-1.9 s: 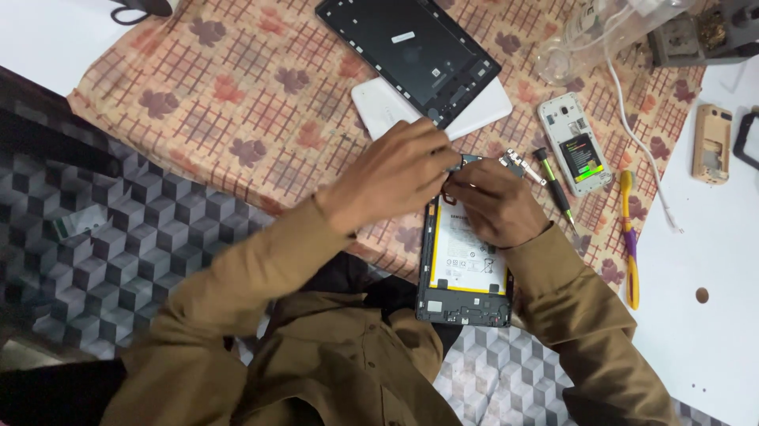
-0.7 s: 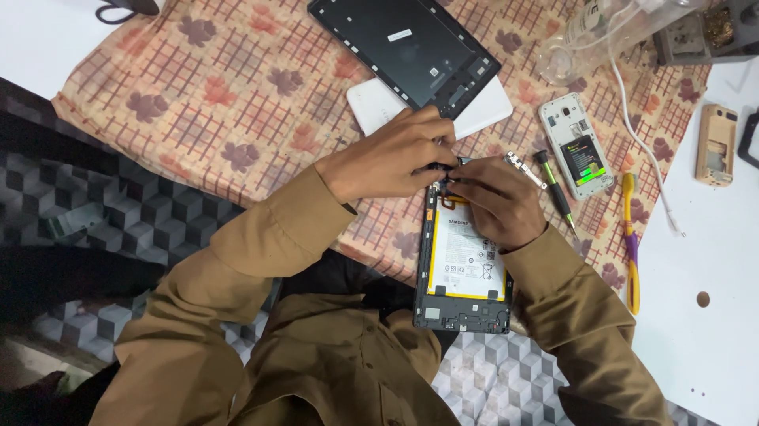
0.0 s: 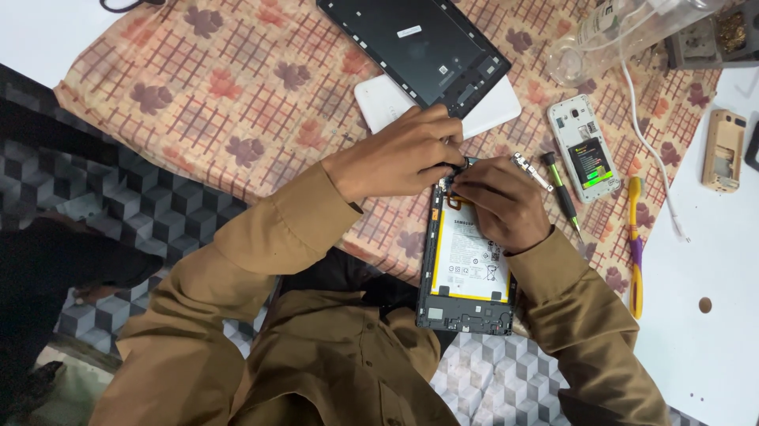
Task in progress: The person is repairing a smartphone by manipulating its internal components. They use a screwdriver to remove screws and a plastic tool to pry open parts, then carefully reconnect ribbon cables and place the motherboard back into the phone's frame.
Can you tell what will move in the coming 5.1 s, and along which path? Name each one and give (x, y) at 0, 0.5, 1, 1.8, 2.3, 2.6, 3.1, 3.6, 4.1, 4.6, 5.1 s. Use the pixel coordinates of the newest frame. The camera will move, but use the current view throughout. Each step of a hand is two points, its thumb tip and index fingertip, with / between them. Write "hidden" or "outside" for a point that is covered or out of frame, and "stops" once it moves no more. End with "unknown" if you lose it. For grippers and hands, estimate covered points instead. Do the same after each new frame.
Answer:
right hand: (472, 193)/(457, 185) (473, 193)/(456, 185) (468, 220)/(454, 202) (471, 207)/(455, 193) (459, 217)/(447, 198) (460, 209)/(449, 193) (457, 207)/(448, 188) (457, 209)/(447, 189) (454, 213)/(444, 188) (447, 210)/(446, 193) (450, 205)/(445, 190)

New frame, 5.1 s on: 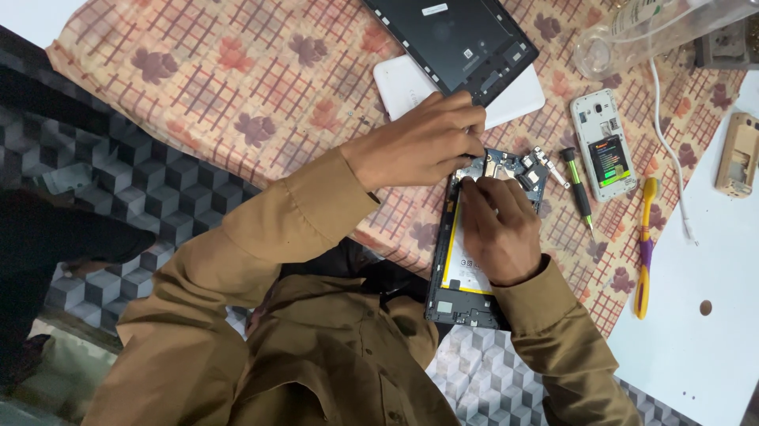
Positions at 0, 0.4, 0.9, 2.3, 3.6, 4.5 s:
right hand: (469, 198)/(465, 182) (453, 200)/(465, 202) (461, 214)/(469, 185) (467, 202)/(465, 187) (442, 201)/(463, 193) (466, 200)/(470, 189)

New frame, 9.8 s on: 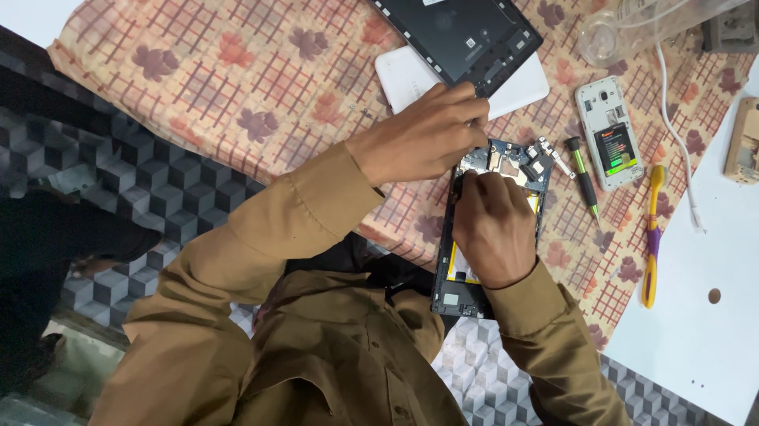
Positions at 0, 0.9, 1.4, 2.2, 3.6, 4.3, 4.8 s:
opened tablet with exposed battery and circuit board: (490, 231) (490, 232) (489, 235) (487, 235) (529, 226) (537, 224) (537, 226)
left hand: (467, 150)/(472, 150) (453, 145)/(481, 140) (453, 147)/(477, 144) (450, 145)/(475, 145) (473, 165)/(486, 148) (468, 201)/(531, 159) (469, 212)/(550, 144)
right hand: (468, 199)/(467, 173) (440, 198)/(466, 185) (466, 190)/(475, 177) (442, 196)/(471, 190) (543, 307)/(521, 270) (548, 312)/(549, 265) (531, 320)/(544, 268)

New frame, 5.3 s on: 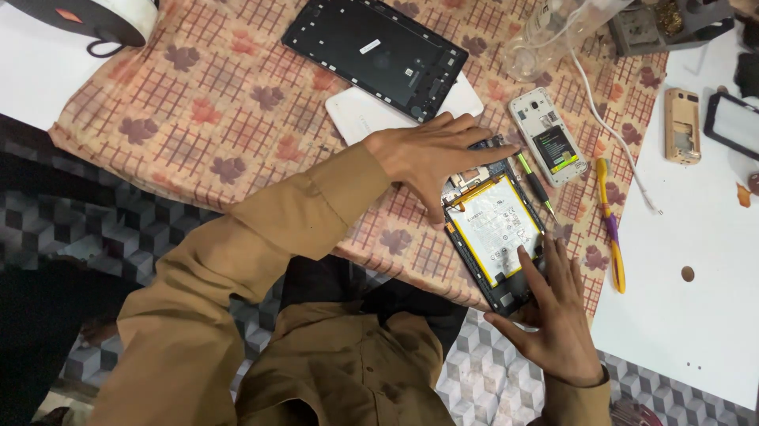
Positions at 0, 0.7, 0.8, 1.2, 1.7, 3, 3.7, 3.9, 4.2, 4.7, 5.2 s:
opened tablet with exposed battery and circuit board: (497, 225) (509, 219) (509, 219) (512, 211) (511, 210) (509, 212) (507, 214) stops
left hand: (423, 224)/(513, 147) (431, 249)/(499, 159) (434, 254)/(494, 161) (455, 260)/(484, 178) (449, 251)/(459, 190) (449, 253)/(455, 191) stops
right hand: (487, 319)/(521, 250) (541, 295)/(546, 231) (521, 283)/(520, 243) (478, 254)/(471, 230) (456, 259)/(467, 233) (476, 257)/(466, 231) (471, 255)/(465, 243) (482, 249)/(469, 235) (473, 245)/(470, 234) (486, 222)/(485, 208) (484, 237)/(482, 226)

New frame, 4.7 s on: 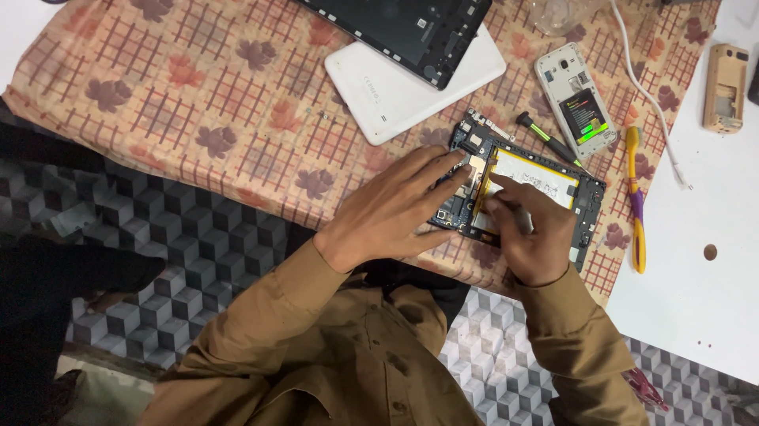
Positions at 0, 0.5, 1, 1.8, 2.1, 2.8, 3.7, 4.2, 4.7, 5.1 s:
left hand: (451, 236)/(462, 170) (451, 236)/(462, 169) (471, 252)/(476, 232) (453, 278)/(461, 247) (453, 278)/(460, 253) (436, 245)/(440, 225) (434, 237)/(441, 217) stops
right hand: (495, 200)/(496, 184) (491, 218)/(489, 205) (478, 242)/(478, 227) (480, 245)/(471, 218) (480, 245)/(472, 216) (467, 244)/(472, 219) (482, 238)/(471, 215) (483, 229)/(470, 214) (488, 233)/(469, 215) (484, 241)/(468, 217)

